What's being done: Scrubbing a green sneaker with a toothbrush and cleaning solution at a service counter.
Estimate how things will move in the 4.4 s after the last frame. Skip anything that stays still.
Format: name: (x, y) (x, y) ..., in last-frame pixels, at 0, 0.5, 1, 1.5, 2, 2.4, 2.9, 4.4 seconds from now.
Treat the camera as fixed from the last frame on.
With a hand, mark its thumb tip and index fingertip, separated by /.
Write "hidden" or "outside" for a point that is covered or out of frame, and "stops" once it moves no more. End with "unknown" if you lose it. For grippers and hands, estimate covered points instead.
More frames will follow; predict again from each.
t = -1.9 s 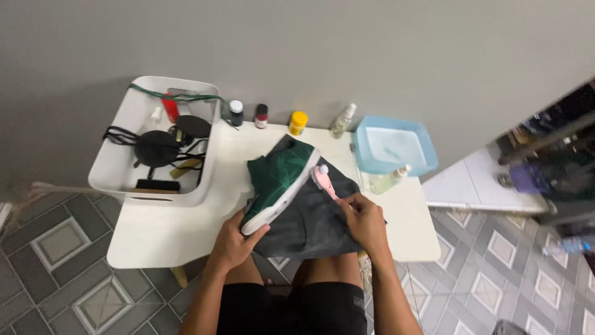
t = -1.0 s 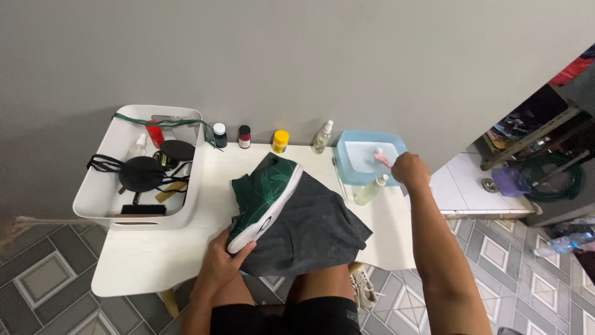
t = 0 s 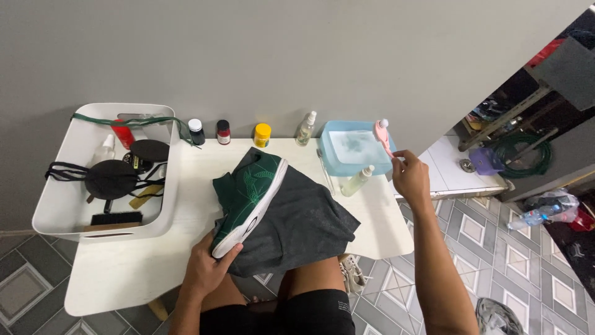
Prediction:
pink long-handled brush: (391, 156) (383, 168) (386, 169) (341, 187) (295, 223) (283, 235) (286, 233) (310, 204)
right hand: (398, 160)/(394, 159) (389, 172)/(386, 170) (392, 174)/(389, 173) (352, 197)/(349, 193) (297, 230)/(296, 230) (291, 245)/(286, 244) (291, 240)/(288, 241) (311, 206)/(317, 212)

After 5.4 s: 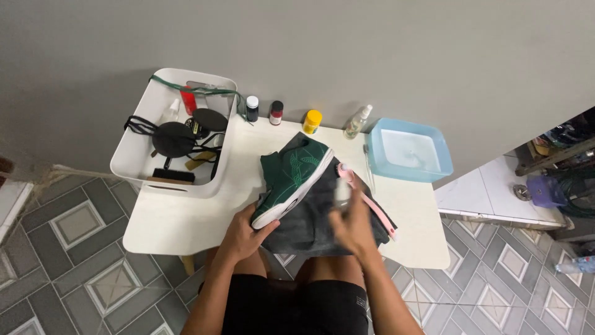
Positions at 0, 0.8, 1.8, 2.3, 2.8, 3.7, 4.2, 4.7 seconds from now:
pink long-handled brush: (368, 200) (368, 200) (368, 200) (368, 200) (368, 200) (358, 194) (353, 196) (310, 219)
pale green spray bottle: (342, 195) (317, 200) (373, 151) stops
right hand: (331, 213)/(344, 180) (302, 211)/(308, 186) (362, 161)/(390, 140) unknown

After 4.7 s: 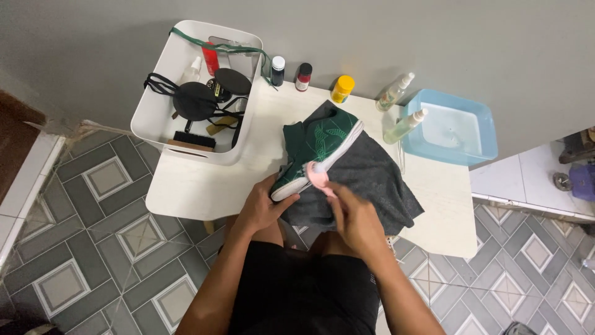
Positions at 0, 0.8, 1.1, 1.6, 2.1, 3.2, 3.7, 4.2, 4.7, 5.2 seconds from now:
pink long-handled brush: (333, 195) (344, 171) (339, 166) (339, 182) (331, 191) (351, 172) (332, 187) (345, 174) (333, 184) (343, 176)
right hand: (330, 201)/(325, 189) (354, 189)/(344, 183) (351, 184)/(341, 169) (346, 195)/(340, 192) (332, 201)/(326, 197) (357, 184)/(352, 172) (336, 198)/(328, 186) (350, 189)/(348, 196) (334, 195)/(330, 190) (348, 195)/(344, 193)

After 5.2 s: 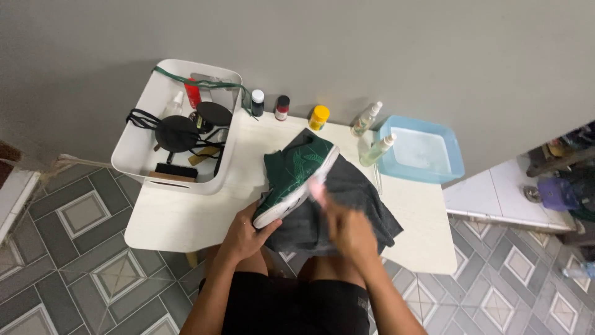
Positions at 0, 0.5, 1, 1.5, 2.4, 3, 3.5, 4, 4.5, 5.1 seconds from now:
pink long-handled brush: (323, 200) (314, 205) (321, 201) (315, 206) (301, 220) (313, 208) (321, 203) (317, 202) (429, 179) (429, 193)
right hand: (328, 218)/(325, 216) (316, 217)/(310, 214) (324, 219)/(329, 228) (322, 222)/(315, 219) (307, 233)/(301, 230) (318, 225)/(313, 219) (326, 217)/(322, 217) (320, 218)/(313, 205) (426, 185)/(433, 178) (419, 211)/(431, 201)

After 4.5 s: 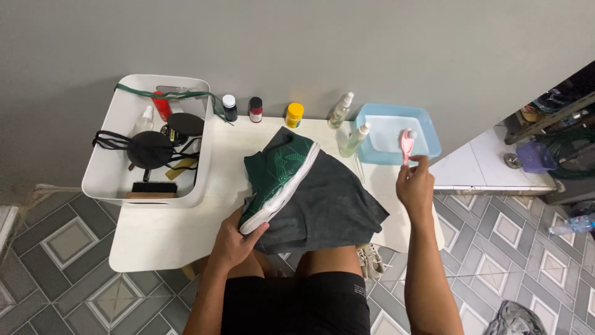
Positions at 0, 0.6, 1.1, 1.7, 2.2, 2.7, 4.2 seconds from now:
pink long-handled brush: (406, 162) (407, 175) stops
dark grey cloth: (321, 205) (321, 205) (297, 209) (264, 192) (270, 210) (278, 214) (316, 204)
left hand: (270, 225)/(257, 208) (270, 224)/(257, 209) (268, 224)/(256, 206) (256, 227)/(254, 205) (265, 222)/(257, 207) stops
right hand: (405, 168)/(411, 160) (401, 194)/(411, 182) (332, 210)/(341, 207) (262, 219)/(249, 222) (301, 183)/(291, 181) (303, 175)/(299, 169) (367, 209)/(370, 195)

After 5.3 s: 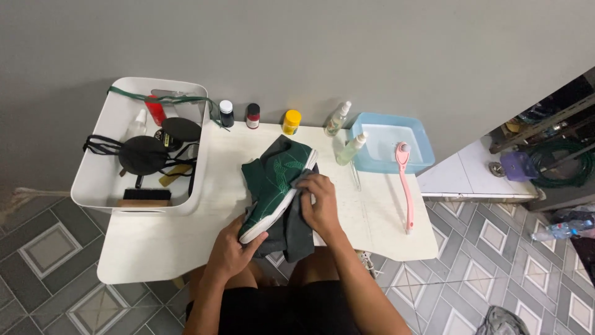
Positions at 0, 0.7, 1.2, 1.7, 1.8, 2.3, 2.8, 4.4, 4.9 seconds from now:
dark grey cloth: (294, 221) (320, 211) (316, 218) (312, 216) (313, 210) (315, 206) (315, 210) (318, 217) (318, 217)
right hand: (308, 190)/(296, 187) (348, 268)/(358, 268) (284, 268)/(290, 256) (299, 248)/(309, 254) (286, 236)/(295, 241) (292, 224)/(288, 225) (290, 249)/(292, 255) unknown

